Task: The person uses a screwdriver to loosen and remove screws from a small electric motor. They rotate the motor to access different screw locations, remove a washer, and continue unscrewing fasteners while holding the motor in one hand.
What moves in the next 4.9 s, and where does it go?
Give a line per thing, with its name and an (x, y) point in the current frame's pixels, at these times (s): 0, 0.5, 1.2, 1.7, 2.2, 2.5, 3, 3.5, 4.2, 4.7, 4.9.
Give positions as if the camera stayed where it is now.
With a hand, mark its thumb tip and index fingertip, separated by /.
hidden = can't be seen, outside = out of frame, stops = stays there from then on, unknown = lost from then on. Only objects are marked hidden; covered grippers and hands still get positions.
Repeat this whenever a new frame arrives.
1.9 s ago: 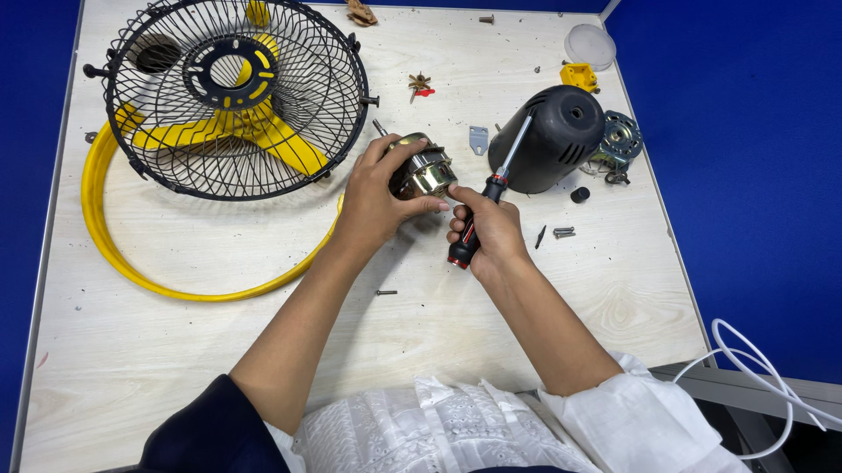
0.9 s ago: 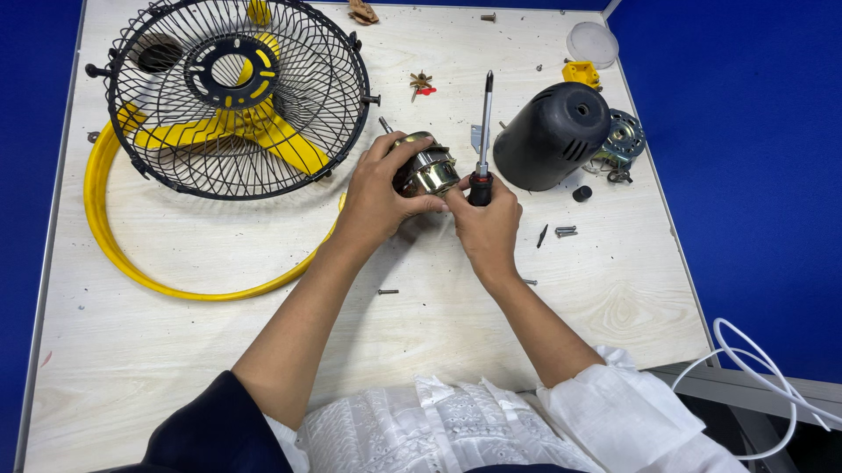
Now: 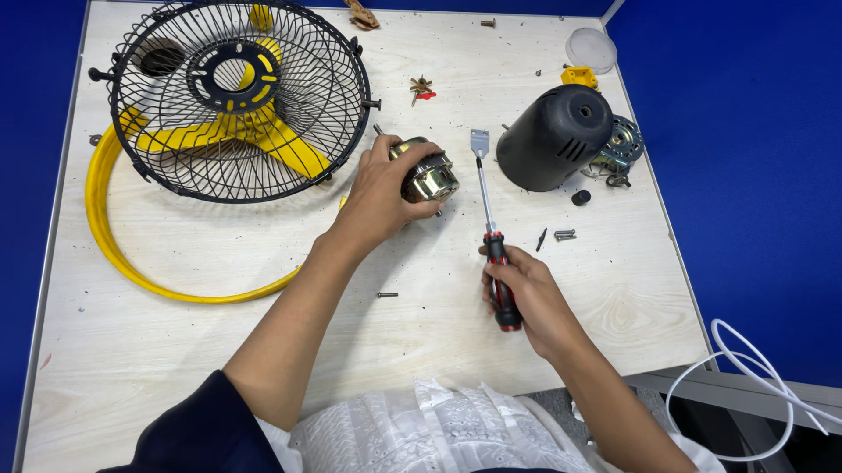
red and black screwdriver: (495, 246) (495, 283) (493, 280) (501, 279) (502, 274) (500, 275) (501, 272) (503, 269) (498, 273) (511, 263) (509, 263)
right hand: (490, 264)/(477, 256) (503, 296)/(487, 288) (501, 294)/(487, 284) (522, 279)/(490, 299) (492, 295)/(506, 284) (514, 281)/(498, 303) (524, 276)/(506, 301) (509, 287)/(508, 291) (494, 292)/(505, 290) (520, 288)/(529, 295) (505, 299)/(531, 288)

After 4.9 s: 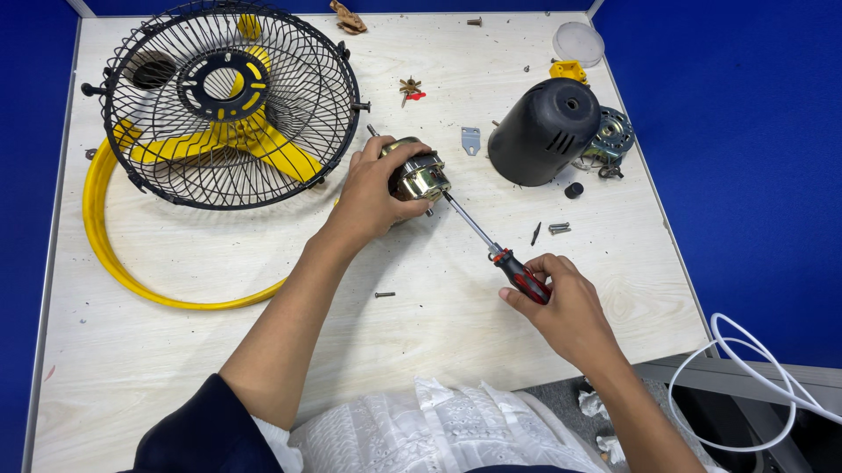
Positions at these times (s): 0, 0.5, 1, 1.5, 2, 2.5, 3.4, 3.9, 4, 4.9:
red and black screwdriver: (503, 259) (504, 257) (502, 259) (504, 258) (504, 260) (501, 269) (476, 195) (477, 196) (477, 196) (490, 209)
short silver screw: hidden hidden hidden hidden hidden hidden hidden hidden (434, 195) (466, 225)
left hand: (426, 219)/(428, 154) (426, 221)/(427, 156) (426, 222)/(426, 156) (427, 221)/(426, 156) (426, 220)/(426, 157) (426, 221)/(427, 158) (421, 217)/(423, 154) (425, 218)/(424, 153) (425, 216)/(424, 153) (422, 199)/(407, 144)
right hand: (500, 295)/(526, 283) (510, 280)/(526, 289) (502, 290)/(526, 286) (498, 281)/(526, 277) (504, 296)/(527, 275) (501, 293)/(523, 291) (443, 187)/(431, 201) (444, 191)/(443, 200) (442, 192)/(448, 202) (466, 228)/(470, 231)

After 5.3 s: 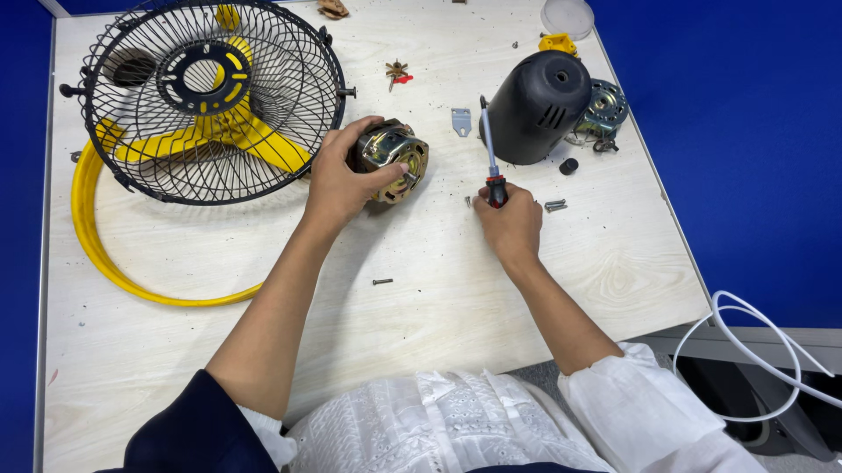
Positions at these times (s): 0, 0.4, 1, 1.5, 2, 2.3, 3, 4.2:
small metal electric motor: (391, 160) (394, 163) (398, 165) (403, 167) (385, 165) (398, 156) (399, 163) (403, 138)
red and black screwdriver: (496, 185) (519, 227) (508, 234) (514, 204) (489, 198) stops
short silver screw: (467, 201) (467, 201) (467, 201) (467, 201) hidden hidden hidden (476, 163)
left hand: (407, 173)/(381, 122) (407, 177)/(382, 126) (423, 179)/(387, 126) (428, 185)/(393, 127) (400, 168)/(376, 125) (397, 145)/(381, 117) (373, 140)/(378, 147) (378, 122)/(389, 124)
right hand: (475, 203)/(480, 205) (495, 242)/(503, 244) (485, 247)/(494, 252) (505, 221)/(525, 197) (464, 229)/(461, 218) (470, 230)/(463, 218) (471, 208)/(468, 201) (486, 163)/(481, 156)

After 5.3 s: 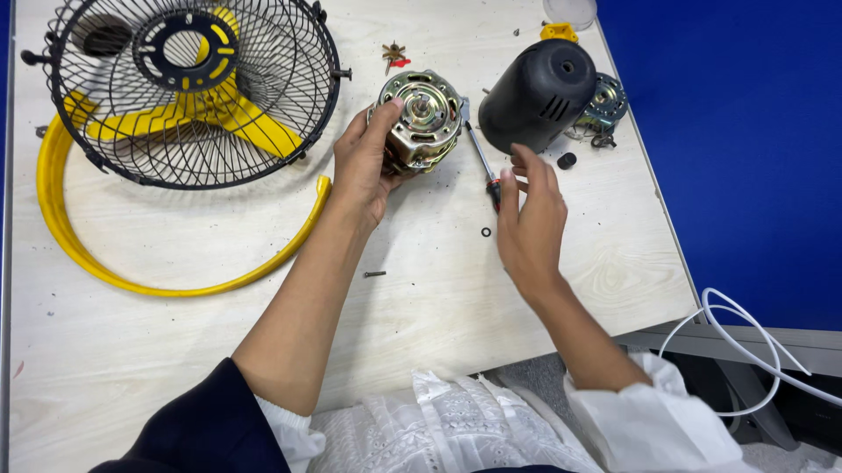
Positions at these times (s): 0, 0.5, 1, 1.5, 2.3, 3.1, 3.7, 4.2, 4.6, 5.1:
red and black screwdriver: (493, 187) (493, 187) (482, 144) (456, 74) stops
short silver screw: hidden hidden (475, 230) (479, 229) (453, 124) (444, 81) (411, 108) hidden hidden hidden
small black washer: (485, 231) (485, 231) (487, 220) (484, 214) (484, 214) (484, 214) (484, 214) (484, 214) (484, 214) hidden
left hand: (395, 103)/(398, 105) (384, 102)/(394, 104) (390, 104)/(391, 104) (393, 106)/(397, 108) (390, 101)/(395, 105) (375, 93)/(390, 107) (376, 92)/(395, 103) (386, 92)/(400, 102) stops
right hand: (508, 176)/(518, 155) (459, 271)/(477, 224) (502, 184)/(509, 150) (479, 237)/(479, 224) (464, 124)/(458, 115) (449, 78)/(443, 75) (424, 101)/(417, 102) (410, 113)/(408, 116) (409, 115)/(410, 120) (413, 117)/(411, 110)

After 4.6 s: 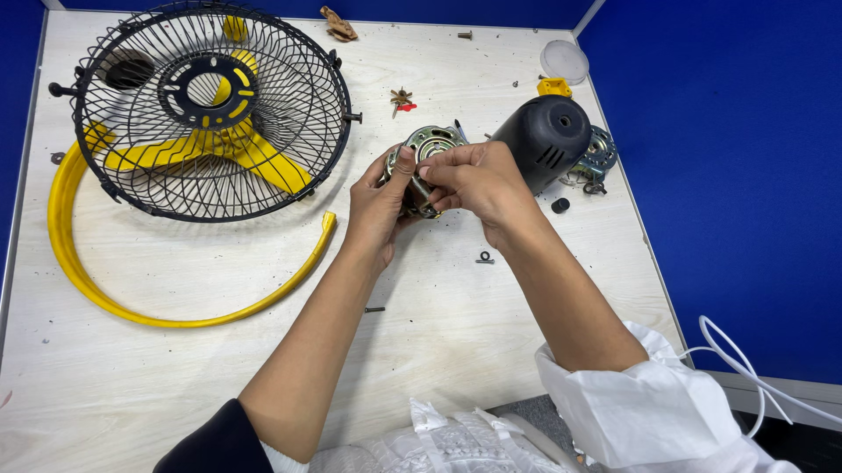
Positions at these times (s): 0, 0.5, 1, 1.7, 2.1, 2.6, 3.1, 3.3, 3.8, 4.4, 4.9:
small metal electric motor: (424, 168) (424, 166) (419, 165) (420, 164) (422, 163) (424, 159) (426, 160) (426, 159) (422, 159) (422, 160) (411, 156)
left hand: (407, 150)/(414, 154) (402, 149)/(411, 154) (399, 147)/(411, 157) (399, 149)/(416, 157) (401, 144)/(418, 155) (398, 148)/(415, 167) (400, 149)/(418, 168) (399, 149)/(416, 168) (388, 147)/(411, 172) (386, 148)/(403, 177) (372, 162)/(418, 168)
right hand: (424, 171)/(423, 174) (428, 173)/(426, 166) (418, 176)/(415, 165) (420, 176)/(421, 170) (416, 175)/(427, 171) (413, 176)/(426, 171) (414, 181)/(425, 173) (410, 178)/(424, 163) (413, 186)/(410, 173) (416, 185)/(422, 181) (397, 188)/(419, 176)

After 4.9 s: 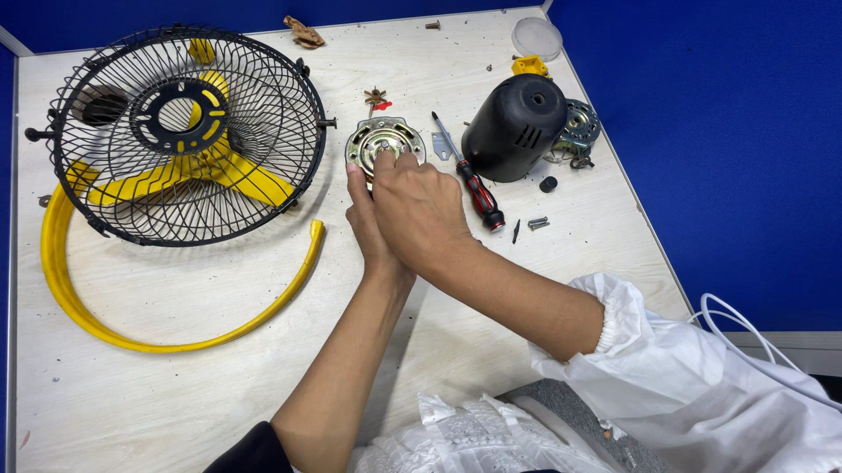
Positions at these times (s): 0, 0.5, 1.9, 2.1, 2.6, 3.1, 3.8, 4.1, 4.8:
small metal electric motor: (385, 158) (383, 153) (379, 172) (378, 169) (387, 166) (388, 164) (397, 168) stops
red and black screwdriver: (464, 169) (464, 169) (464, 169) (464, 169) (464, 169) (493, 139) (504, 119) (497, 118) (497, 114)
left hand: (347, 168)/(395, 168) (363, 176)/(379, 192) (390, 181)/(379, 194) (391, 177)/(376, 195) (396, 174)/(375, 192) (400, 171)/(373, 193) (408, 175)/(382, 191) stops
right hand: (376, 190)/(395, 176) (379, 174)/(406, 169) (407, 172)/(424, 153) (411, 131)/(431, 148) (518, 193)/(527, 184) (534, 139)/(543, 130) (589, 33)/(594, 49) (579, 28)/(588, 52) (587, 15)/(590, 49)

